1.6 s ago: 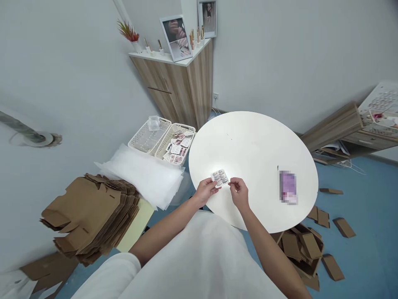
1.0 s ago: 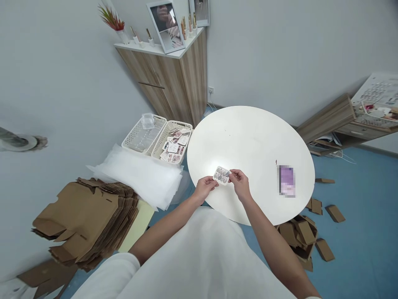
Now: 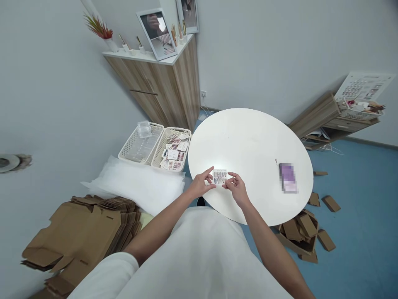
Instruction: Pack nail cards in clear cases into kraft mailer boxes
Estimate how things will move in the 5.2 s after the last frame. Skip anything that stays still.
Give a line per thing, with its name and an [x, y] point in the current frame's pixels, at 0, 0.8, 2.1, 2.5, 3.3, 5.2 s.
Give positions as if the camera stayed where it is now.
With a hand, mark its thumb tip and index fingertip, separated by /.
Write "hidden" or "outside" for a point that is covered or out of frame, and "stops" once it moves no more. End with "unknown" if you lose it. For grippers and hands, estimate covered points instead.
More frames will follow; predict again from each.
white nail card: [220, 177] [205, 174] [200, 162] stops
left hand: [216, 188]/[214, 169] [200, 180]/[201, 169] [197, 172]/[195, 160] [197, 172]/[196, 161] [191, 186]/[190, 179] [142, 155]/[141, 156]
right hand: [227, 181]/[228, 174] [211, 181]/[212, 169] [202, 170]/[207, 163] [202, 171]/[207, 164] [208, 185]/[211, 175] [148, 157]/[147, 154]

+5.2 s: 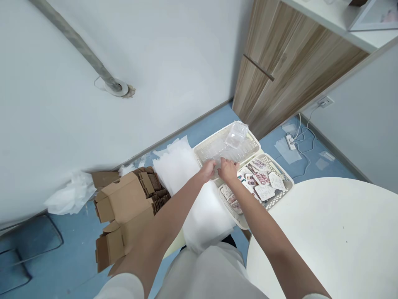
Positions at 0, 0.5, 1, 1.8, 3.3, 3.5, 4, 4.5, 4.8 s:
clear hinged plastic case: [218, 164] [217, 168] [218, 165] [236, 278] outside outside outside outside outside
left hand: [216, 164]/[215, 165] [218, 164]/[216, 165] [216, 165]/[215, 163] [227, 287]/[223, 274] outside outside outside outside outside
right hand: [220, 169]/[220, 162] [219, 172]/[220, 167] [225, 168]/[223, 163] outside/[251, 281] outside outside outside outside outside

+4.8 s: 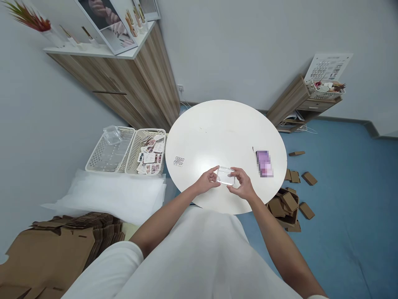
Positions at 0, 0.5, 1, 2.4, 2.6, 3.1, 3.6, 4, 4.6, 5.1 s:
white nail card: [179, 161] [179, 161] [179, 161] [179, 161] [179, 161] [179, 161] [179, 161] [181, 162] [181, 163] [200, 174]
left hand: [221, 186]/[219, 167] [216, 187]/[215, 180] [215, 189]/[215, 184] [217, 185]/[216, 179] [217, 185]/[215, 179] [193, 180]/[193, 174] [173, 168]/[174, 158] [175, 166]/[178, 156] [176, 167]/[179, 157] [195, 181]/[198, 168]
right hand: [230, 187]/[230, 176] [232, 175]/[229, 174] [232, 171]/[226, 172] [231, 184]/[228, 179] [231, 185]/[228, 179] [233, 184]/[237, 177] [187, 173]/[191, 164] [183, 168]/[188, 158] [185, 171]/[187, 159] [204, 182]/[206, 169]

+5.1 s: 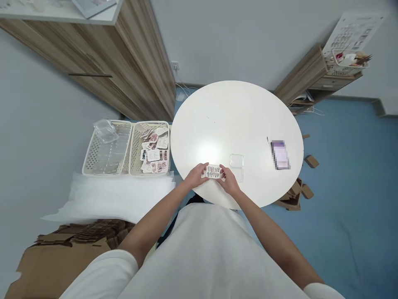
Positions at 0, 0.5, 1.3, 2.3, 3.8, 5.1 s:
white nail card: [213, 172] [238, 177] [236, 174] [236, 178] [245, 178] [250, 176]
clear hinged plastic case: [236, 169] [236, 169] [237, 169] [237, 173] [245, 176] [250, 176]
left hand: [209, 179]/[210, 164] [233, 184]/[233, 170] [232, 182]/[232, 168] [229, 180]/[229, 175] [238, 180]/[235, 173] [244, 183]/[239, 177]
right hand: [218, 179]/[219, 165] [241, 184]/[241, 171] [240, 182]/[240, 169] [243, 183]/[244, 173] [256, 175]/[254, 171] [259, 180]/[258, 177]

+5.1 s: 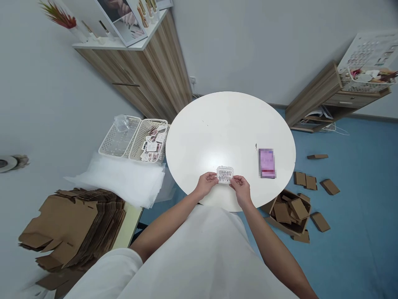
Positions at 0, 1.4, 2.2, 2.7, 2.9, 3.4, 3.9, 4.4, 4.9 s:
white nail card: [225, 175] [174, 153] stops
clear hinged plastic case: [225, 175] [174, 153] stops
left hand: [218, 180]/[217, 176] [173, 159]/[171, 153] [175, 161]/[170, 153] [174, 165]/[168, 156] [174, 174]/[172, 167] [156, 198]/[155, 192] [139, 190]/[135, 181] [137, 194]/[135, 185] [134, 187]/[134, 185]
right hand: [232, 180]/[234, 178] [177, 158]/[182, 152] [177, 159]/[183, 151] [176, 168]/[184, 158] [175, 177]/[180, 168] [160, 193]/[161, 189] [134, 186]/[139, 178] [139, 187]/[141, 177] [136, 199]/[130, 196]

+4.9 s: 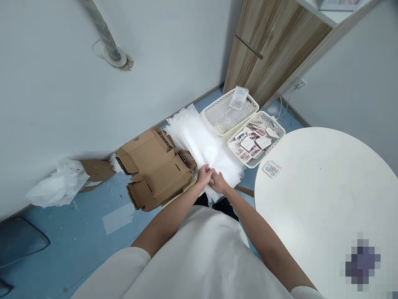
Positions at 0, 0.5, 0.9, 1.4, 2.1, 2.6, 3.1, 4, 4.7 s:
white foam wrapping sheet: [205, 147] [204, 148] [204, 147] [210, 152] [266, 181] [280, 203] [280, 200] [272, 197] [272, 197]
left hand: [212, 170]/[209, 165] [211, 170]/[210, 168] [215, 176]/[207, 166] [222, 179]/[214, 168] [266, 207]/[257, 191] [283, 221]/[280, 203] [284, 231]/[290, 221] [286, 229]/[295, 219] [277, 193]/[275, 177]
right hand: [210, 184]/[204, 175] [224, 170]/[229, 161] [227, 168]/[224, 164] [243, 178]/[233, 172] [307, 232]/[304, 221] [316, 260]/[311, 249] [306, 258]/[310, 249] [302, 245]/[308, 237] [290, 214]/[294, 204]

